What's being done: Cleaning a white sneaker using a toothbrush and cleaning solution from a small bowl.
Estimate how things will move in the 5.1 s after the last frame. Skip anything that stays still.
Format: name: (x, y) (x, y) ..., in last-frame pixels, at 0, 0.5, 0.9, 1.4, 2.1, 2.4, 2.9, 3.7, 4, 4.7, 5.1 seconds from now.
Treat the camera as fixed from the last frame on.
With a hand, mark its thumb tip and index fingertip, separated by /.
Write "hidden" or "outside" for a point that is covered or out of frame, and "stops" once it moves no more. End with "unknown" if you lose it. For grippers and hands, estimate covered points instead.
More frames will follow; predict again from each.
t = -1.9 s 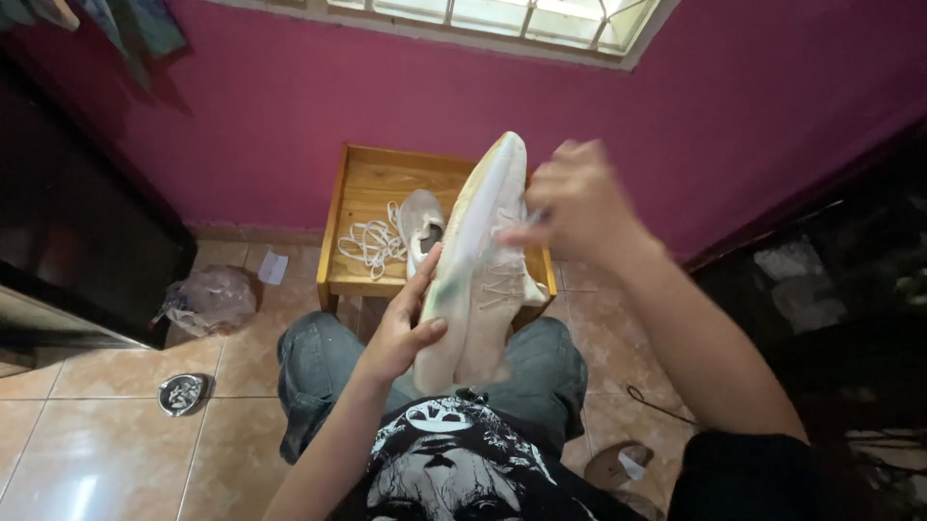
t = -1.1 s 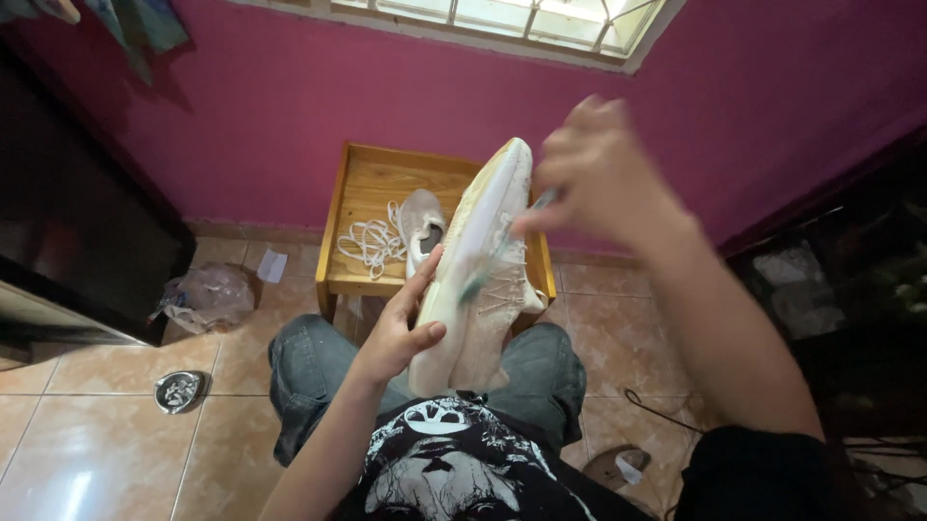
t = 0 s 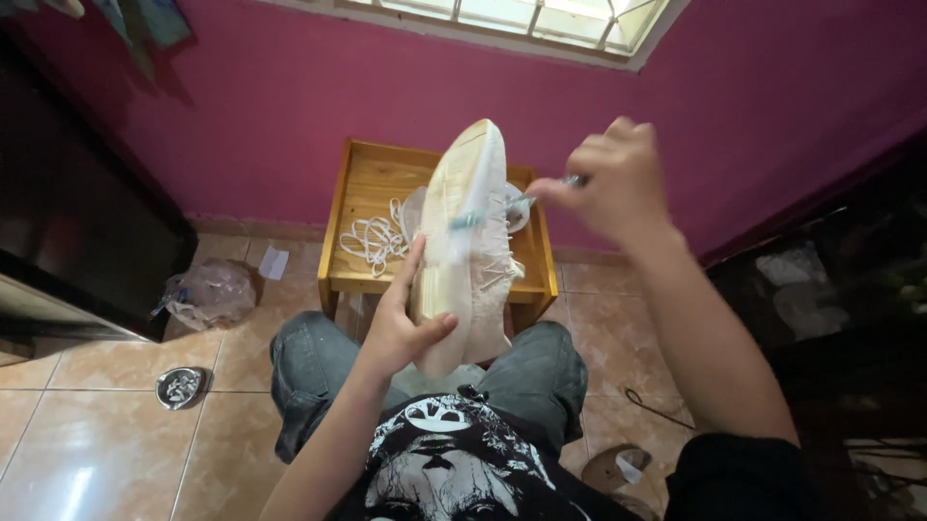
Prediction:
teal toothbrush: (519, 201) (494, 257) (498, 248) (507, 261) (514, 252) (527, 203) (515, 241) (558, 149) (546, 171) (491, 255) (499, 242)
left hand: (463, 324)/(422, 236) (450, 323)/(421, 237) (440, 317)/(426, 240) (438, 325)/(437, 243) (434, 315)/(434, 243) (432, 325)/(438, 247) (433, 325)/(434, 245) (433, 317)/(427, 237) (434, 317)/(429, 238) (442, 322)/(430, 238) (458, 319)/(423, 236)
right hand: (531, 194)/(581, 180) (493, 247)/(536, 225) (500, 239)/(546, 219) (504, 249)/(553, 221) (510, 248)/(561, 218) (540, 185)/(574, 170) (521, 229)/(571, 208) (581, 132)/(631, 135) (566, 156)/(605, 163) (500, 245)/(548, 229) (508, 240)/(562, 224)

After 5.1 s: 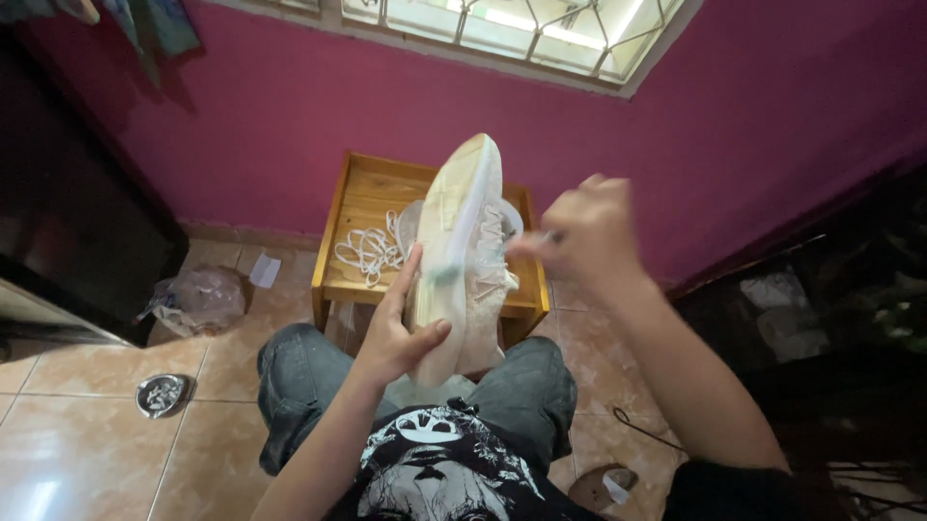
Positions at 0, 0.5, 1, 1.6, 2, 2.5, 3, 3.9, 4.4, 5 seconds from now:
white sneaker with yellowed sole: (459, 258) (448, 246) (460, 257) (463, 262) (457, 250) (449, 223) (436, 216) (427, 205) stops
teal toothbrush: (495, 255) (490, 277) (506, 247) (508, 236) (494, 230) (507, 213) (504, 222) (504, 234) (494, 238) (484, 259)
left hand: (454, 331)/(421, 247) (463, 331)/(410, 243) (448, 330)/(414, 245) (437, 327)/(418, 250) (442, 339)/(413, 241) (450, 325)/(394, 232) (455, 324)/(379, 230) (442, 315)/(372, 235) (443, 320)/(374, 240) (440, 320)/(366, 238)
right hand: (504, 253)/(558, 239) (500, 272)/(547, 254) (514, 245)/(562, 242) (522, 239)/(569, 234) (513, 229)/(550, 233) (526, 204)/(563, 197) (527, 207)/(569, 213) (516, 230)/(559, 223) (509, 232)/(547, 236) (499, 256)/(533, 260)

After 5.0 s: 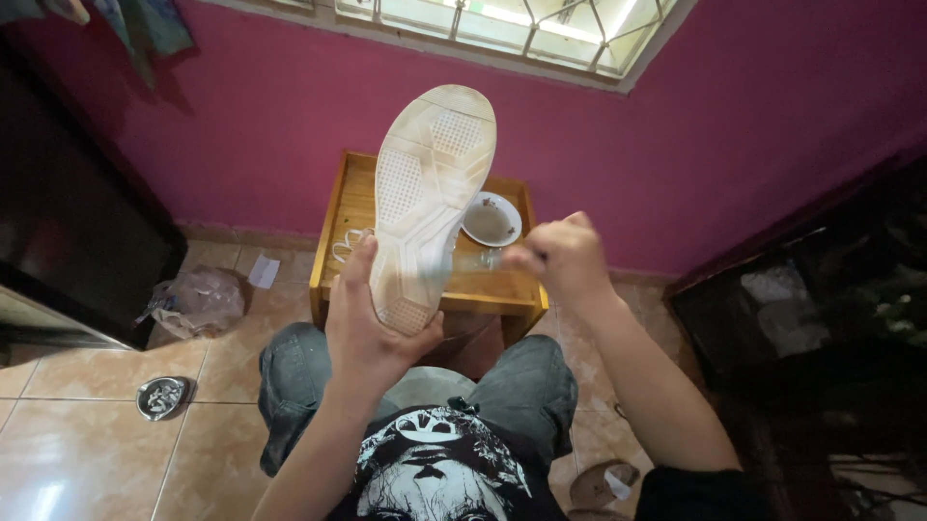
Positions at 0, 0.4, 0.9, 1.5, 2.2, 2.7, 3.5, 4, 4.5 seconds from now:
white sneaker with yellowed sole: (429, 207) (430, 215) (461, 248) (461, 245) (468, 253) (472, 249) (468, 245) (465, 245) (435, 204)
teal toothbrush: (485, 260) (498, 239) (518, 220) (484, 295) (550, 195) (506, 260) (535, 208) (498, 248) (517, 212)
left hand: (442, 322)/(368, 241) (447, 323)/(369, 234) (430, 321)/(414, 253) (435, 321)/(415, 255) (441, 316)/(418, 252) (444, 316)/(421, 248) (431, 313)/(416, 250) (436, 313)/(415, 248) (454, 314)/(386, 235)
right hand: (500, 258)/(535, 261) (514, 241)/(544, 253) (539, 216)/(573, 225) (508, 292)/(537, 287) (566, 204)/(593, 226) (519, 258)/(554, 263) (560, 194)/(578, 195) (508, 242)/(543, 233) (542, 215)/(573, 221)

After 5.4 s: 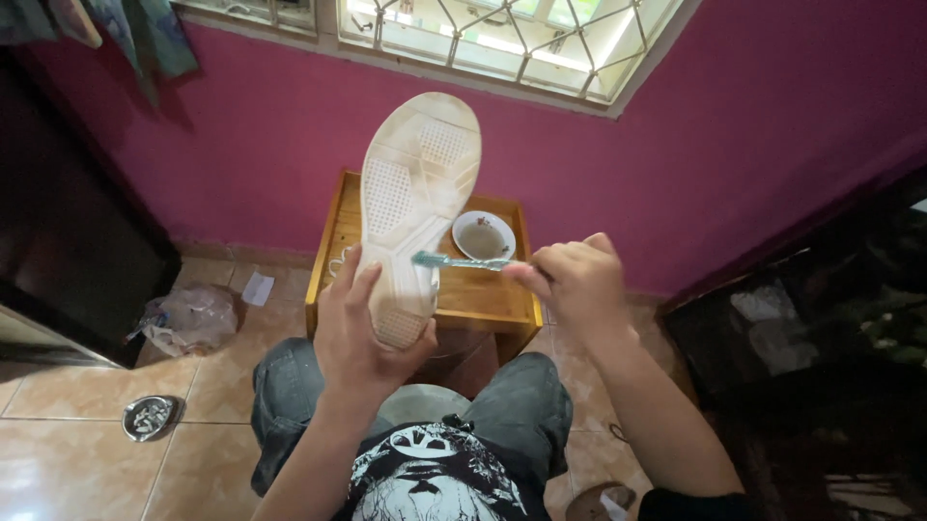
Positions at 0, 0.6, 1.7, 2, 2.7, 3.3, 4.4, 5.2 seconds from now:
white sneaker with yellowed sole: (414, 217) (410, 211) (424, 219) (436, 226) (440, 233) (439, 234) (440, 236) (451, 256)
teal toothbrush: (482, 263) (525, 237) (495, 273) (494, 278) (496, 277) (490, 290) (490, 271) (473, 302)
left hand: (433, 321)/(378, 262) (428, 324)/(371, 268) (438, 323)/(381, 260) (445, 331)/(391, 267) (445, 336)/(392, 268) (444, 339)/(389, 268) (446, 335)/(389, 264) (423, 327)/(394, 264)
right hand: (503, 271)/(535, 273) (551, 242)/(580, 250) (520, 270)/(551, 268) (515, 271)/(548, 265) (517, 276)/(549, 277) (513, 292)/(540, 289) (508, 284)/(536, 294) (492, 301)/(523, 307)

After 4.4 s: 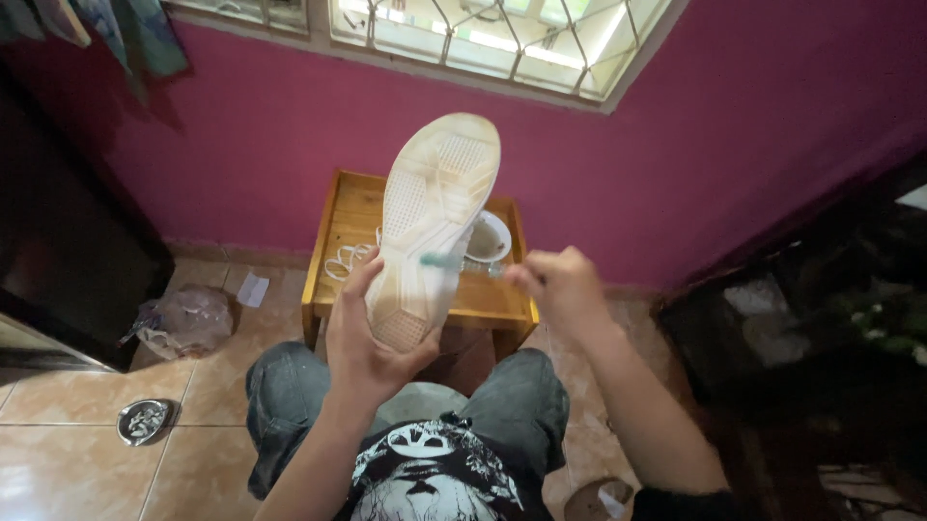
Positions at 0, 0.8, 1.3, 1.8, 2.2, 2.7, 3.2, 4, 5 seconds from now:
white sneaker with yellowed sole: (433, 232) (444, 251) (450, 251) (454, 256) (451, 252) (444, 251) (439, 229) (431, 226) (445, 267)
teal toothbrush: (484, 266) (468, 297) (519, 215) (541, 207) (535, 222) (490, 279) (572, 149) (509, 240) (477, 272)
left hand: (441, 331)/(382, 261) (418, 323)/(388, 261) (421, 323)/(394, 262) (426, 328)/(394, 261) (427, 331)/(392, 261) (423, 328)/(388, 260) (445, 335)/(389, 266) (439, 327)/(383, 261) (413, 319)/(387, 266)
right hand: (503, 279)/(530, 288) (486, 296)/(517, 302) (546, 225)/(565, 242) (561, 213)/(587, 229) (564, 227)/(588, 242) (512, 278)/(540, 281) (593, 166)/(618, 197) (535, 252)/(559, 252) (495, 274)/(520, 286)

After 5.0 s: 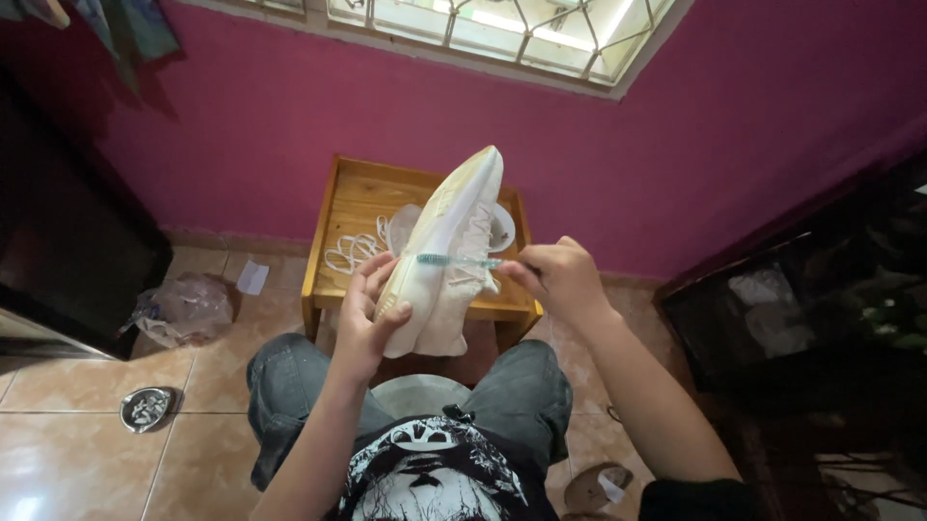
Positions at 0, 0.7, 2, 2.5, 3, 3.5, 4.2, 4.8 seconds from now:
white sneaker with yellowed sole: (446, 256) (450, 258) (452, 251) (441, 233) (438, 229) (434, 227) (428, 228) (444, 249)
teal toothbrush: (479, 262) (550, 173) (505, 246) (501, 245) (503, 251) (510, 249) (484, 272) (468, 305)
left hand: (414, 309)/(388, 256) (412, 316)/(387, 255) (412, 307)/(392, 251) (442, 323)/(388, 247) (446, 323)/(393, 253) (442, 318)/(397, 253) (438, 317)/(390, 254) (434, 321)/(385, 254)
right hand: (498, 264)/(522, 275) (565, 190)/(582, 218) (525, 256)/(542, 261) (524, 255)/(545, 257) (528, 266)/(555, 272) (533, 264)/(564, 273) (507, 287)/(533, 298) (500, 314)/(518, 318)

